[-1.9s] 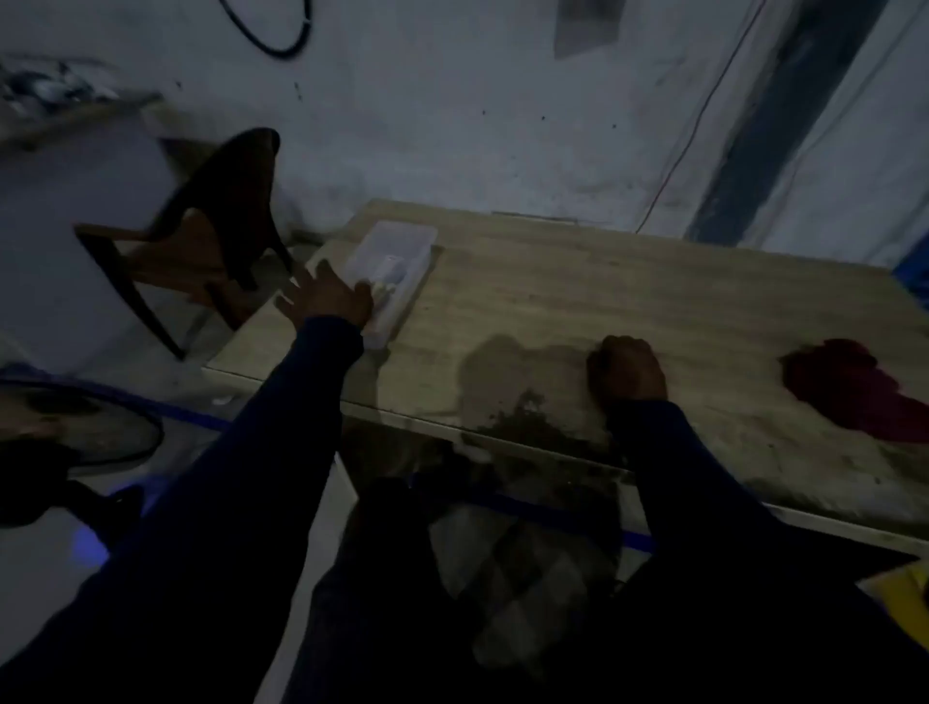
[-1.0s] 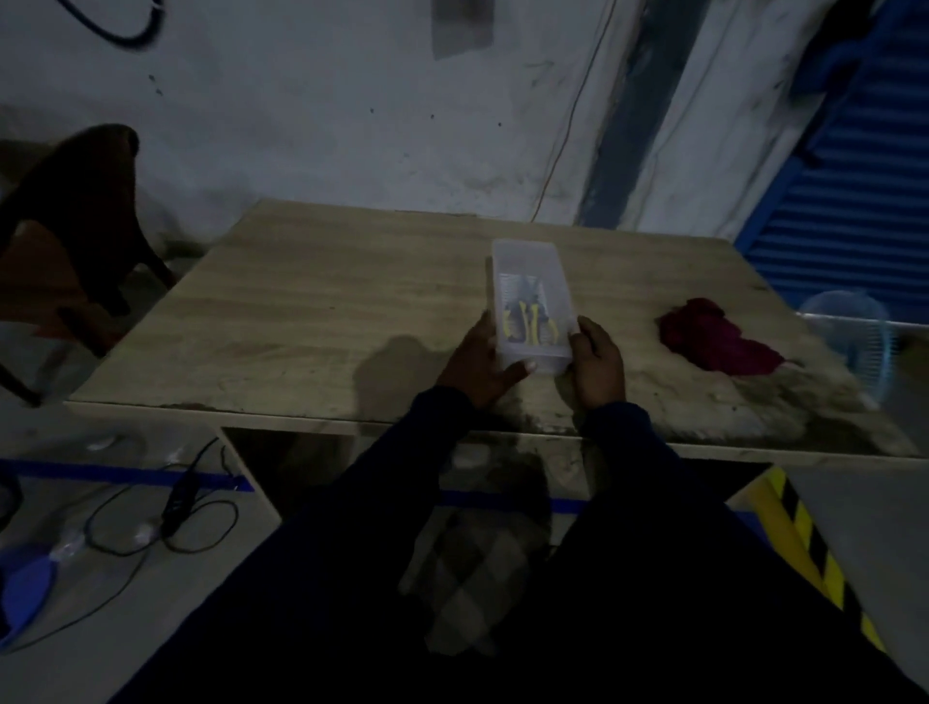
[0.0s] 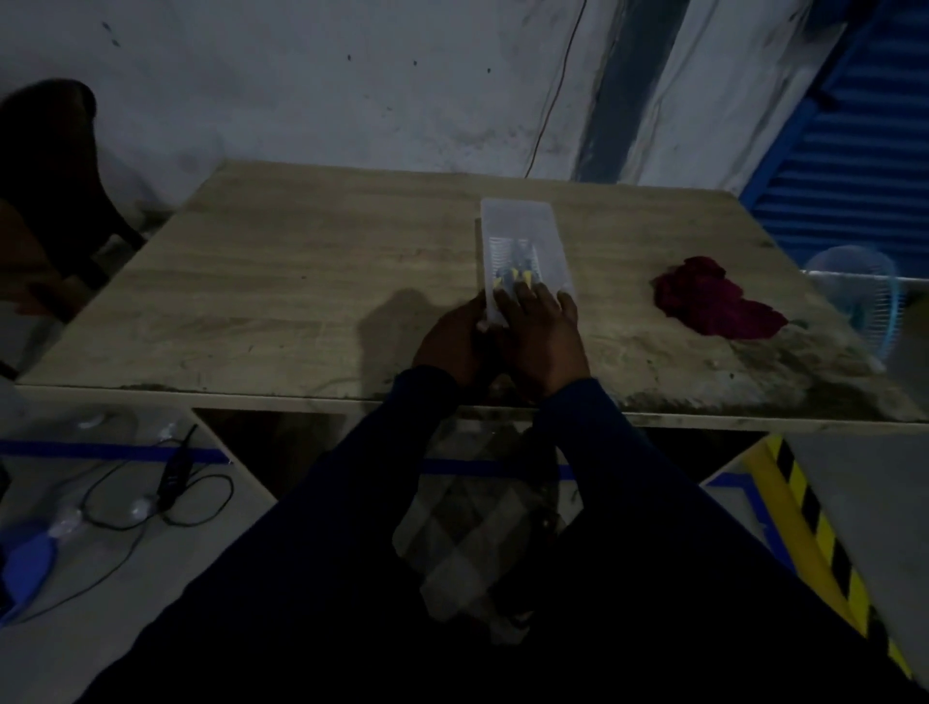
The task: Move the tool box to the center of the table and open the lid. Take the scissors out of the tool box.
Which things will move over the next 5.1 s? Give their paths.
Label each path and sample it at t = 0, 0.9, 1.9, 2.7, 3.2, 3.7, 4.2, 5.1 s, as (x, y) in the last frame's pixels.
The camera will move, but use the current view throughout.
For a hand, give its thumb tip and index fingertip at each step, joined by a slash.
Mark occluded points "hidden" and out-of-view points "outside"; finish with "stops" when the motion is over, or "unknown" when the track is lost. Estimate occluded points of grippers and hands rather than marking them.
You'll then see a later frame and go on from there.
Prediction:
clear plastic tool box: (525, 266) (515, 262) (495, 263) (478, 274) (300, 276) (239, 267) (260, 271) (260, 271)
clear plastic lid: (525, 260) (521, 255) (553, 286) (484, 290) (328, 290) (304, 289) hidden hidden
yellow-handled scissors: (515, 273) (515, 273) (500, 265) (479, 281) (321, 283) (271, 278) (282, 278) (284, 210)
left hand: (505, 331)/(500, 297) (497, 342)/(480, 278) (493, 327)/(479, 314) (461, 344)/(455, 319) (290, 349)/(284, 320) (218, 350)/(232, 311) (268, 258)/(252, 272) (296, 234)/(250, 177)
right hand: (486, 330)/(504, 305) (513, 340)/(505, 273) (563, 336)/(579, 317) (510, 336)/(502, 328) (361, 340)/(364, 312) (299, 357)/(321, 306) (299, 353)/(318, 307) (343, 307)/(349, 296)

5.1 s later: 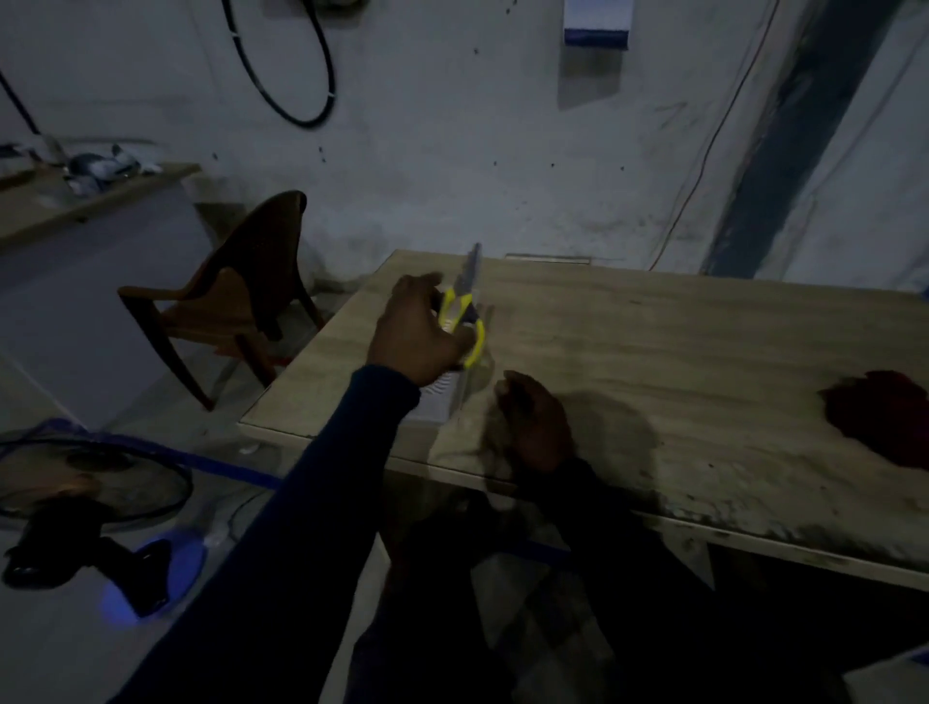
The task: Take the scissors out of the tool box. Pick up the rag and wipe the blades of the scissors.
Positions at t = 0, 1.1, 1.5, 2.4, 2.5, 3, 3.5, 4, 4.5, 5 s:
yellow-handled scissors: (462, 306) (660, 405) (661, 409) (601, 389) (601, 388) (600, 388) (603, 389) (604, 392) (612, 395) (635, 417)
dark red rag: (883, 415) (883, 415) (883, 406) (721, 406) (716, 410) (701, 399) (693, 400) (710, 398) (690, 412) (697, 421)
left hand: (472, 328)/(439, 279) (676, 410)/(669, 410) (671, 423)/(664, 427) (613, 395)/(609, 401) (610, 394)/(605, 404) (611, 396)/(606, 406) (612, 403)/(612, 403) (614, 405)/(603, 411) (621, 411)/(616, 409) (645, 427)/(644, 426)
right hand: (495, 391)/(498, 379) (688, 416)/(673, 412) (913, 412)/(924, 402) (763, 335)/(761, 355) (761, 351)/(756, 367) (743, 361)/(777, 326) (709, 396)/(709, 403) (739, 338)/(730, 341) (666, 379)/(651, 366) (682, 408)/(658, 396)

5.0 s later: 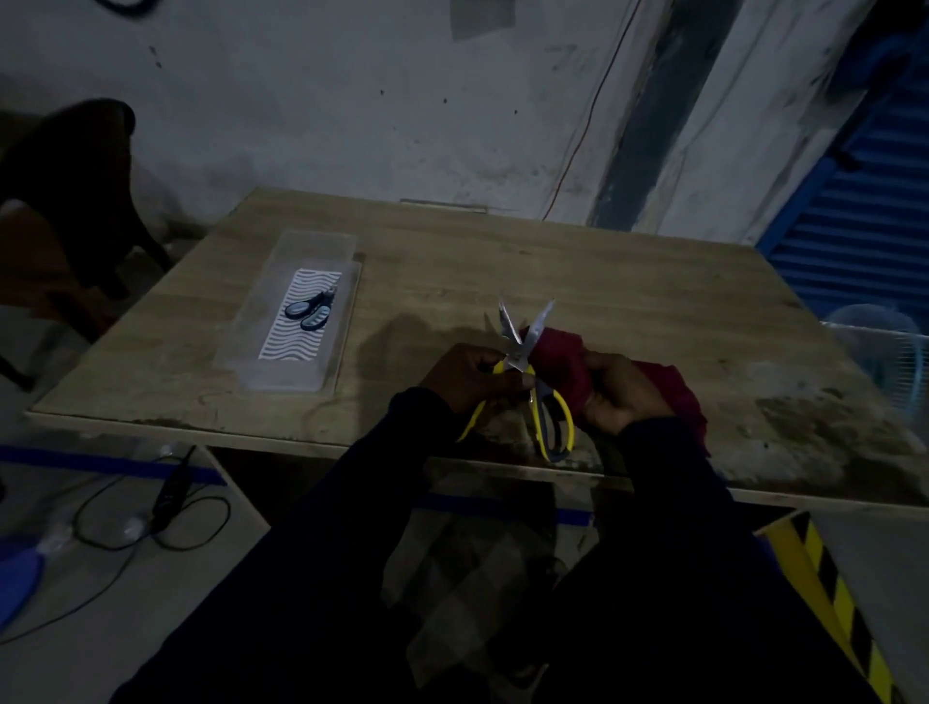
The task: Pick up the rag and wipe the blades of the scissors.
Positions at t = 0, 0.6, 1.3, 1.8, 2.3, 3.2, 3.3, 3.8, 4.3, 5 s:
yellow-handled scissors: (520, 375) (527, 377) (530, 378) (533, 391) stops
dark red rag: (578, 373) (643, 392) (636, 391) (630, 393) (632, 390) (637, 391) (638, 392) (632, 391) (643, 392) (632, 385)
left hand: (529, 384)/(528, 383) (534, 390)/(531, 388) (543, 387)/(523, 401) stops
right hand: (564, 362)/(542, 351) (543, 333)/(534, 354) (537, 348)/(552, 339) (562, 370)/(552, 368) (550, 380)/(544, 378) (568, 361)/(564, 359) (551, 350)/(549, 352) (552, 357)/(544, 360) (580, 331)/(589, 339) (543, 365)/(541, 362)

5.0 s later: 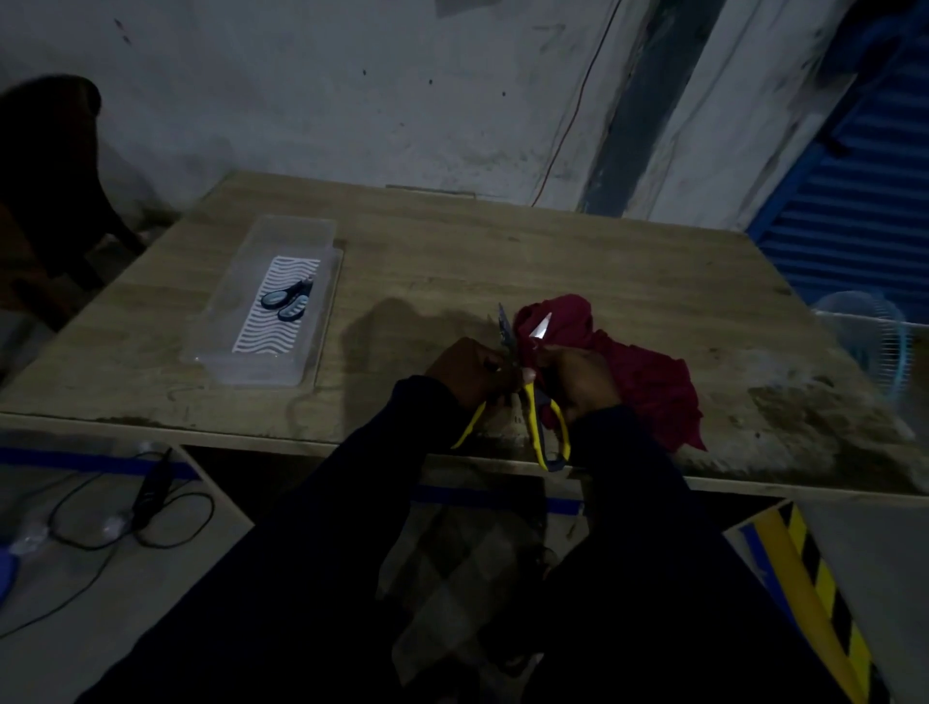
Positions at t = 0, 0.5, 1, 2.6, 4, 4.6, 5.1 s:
right hand: (532, 354)/(530, 351) (530, 356)/(530, 358) (543, 345)/(535, 343) (566, 343)/(552, 339) (545, 351)/(551, 351) (562, 378)/(567, 369) (529, 351)/(532, 351)

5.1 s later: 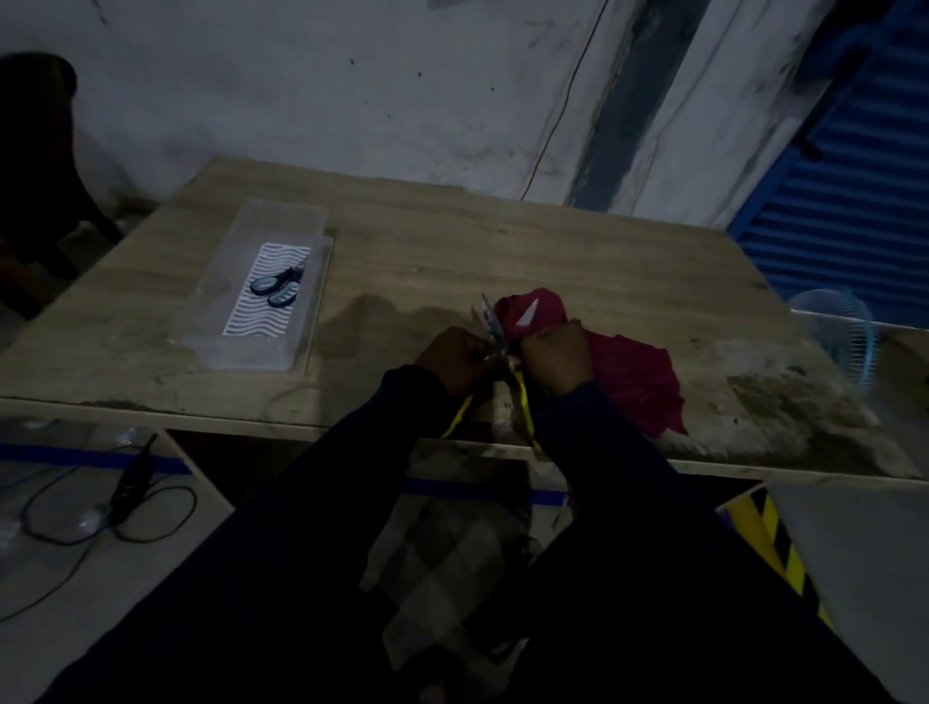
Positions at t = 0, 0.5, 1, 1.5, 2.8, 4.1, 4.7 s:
yellow-handled scissors: (504, 359) (506, 359) (502, 359) (510, 361) (500, 352) (470, 296) (474, 315)
dark red rag: (613, 366) (618, 365) (611, 367) (622, 365) (611, 367) (591, 306) (562, 331)
left hand: (515, 358)/(495, 381) (518, 357)/(494, 384) (513, 357)/(502, 378) (522, 361)/(506, 383) (514, 358)/(501, 377) (477, 294)/(486, 311) (485, 324)/(479, 338)
right hand: (519, 337)/(522, 337) (532, 317)/(530, 320) (523, 341)/(531, 334) (534, 322)/(527, 326) (519, 323)/(520, 323) (639, 277)/(629, 258) (567, 289)/(545, 305)

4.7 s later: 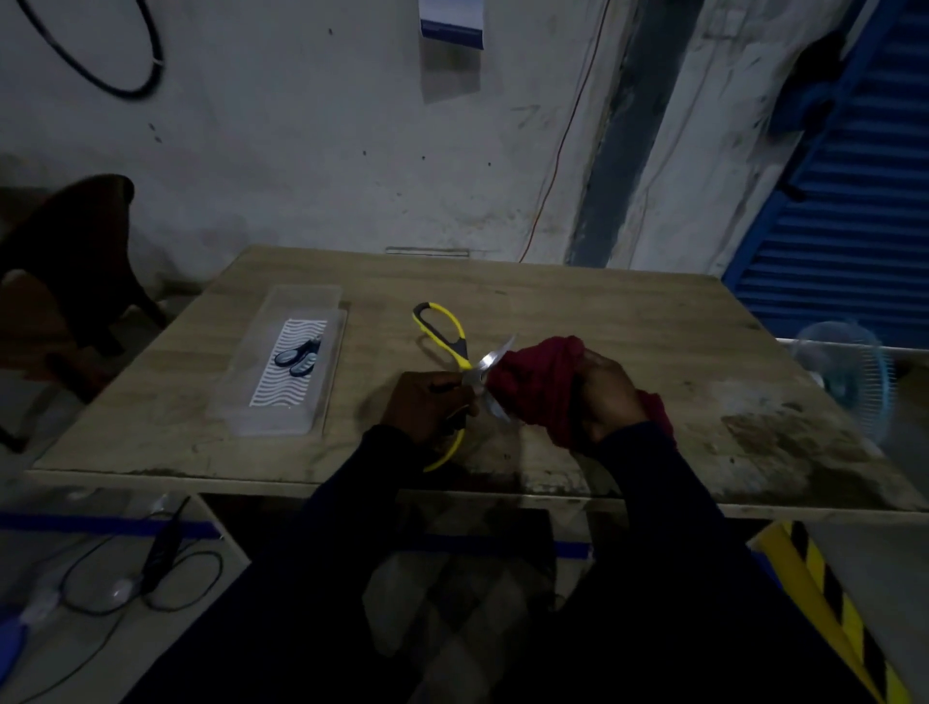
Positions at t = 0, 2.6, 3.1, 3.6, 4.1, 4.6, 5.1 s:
yellow-handled scissors: (470, 377) (478, 396) stops
dark red rag: (553, 386) (602, 410) stops
left hand: (480, 385)/(477, 398) (497, 409)/(492, 419) (490, 411)/(483, 427) (491, 407)/(483, 424) (492, 404)/(481, 431) (487, 403)/(483, 425) (491, 403)/(489, 427)
right hand: (552, 349)/(537, 364) (514, 374)/(517, 371) (501, 375)/(506, 380) (508, 384)/(506, 383) (507, 395)/(509, 390) (499, 385)/(500, 383) (502, 379)/(510, 380)

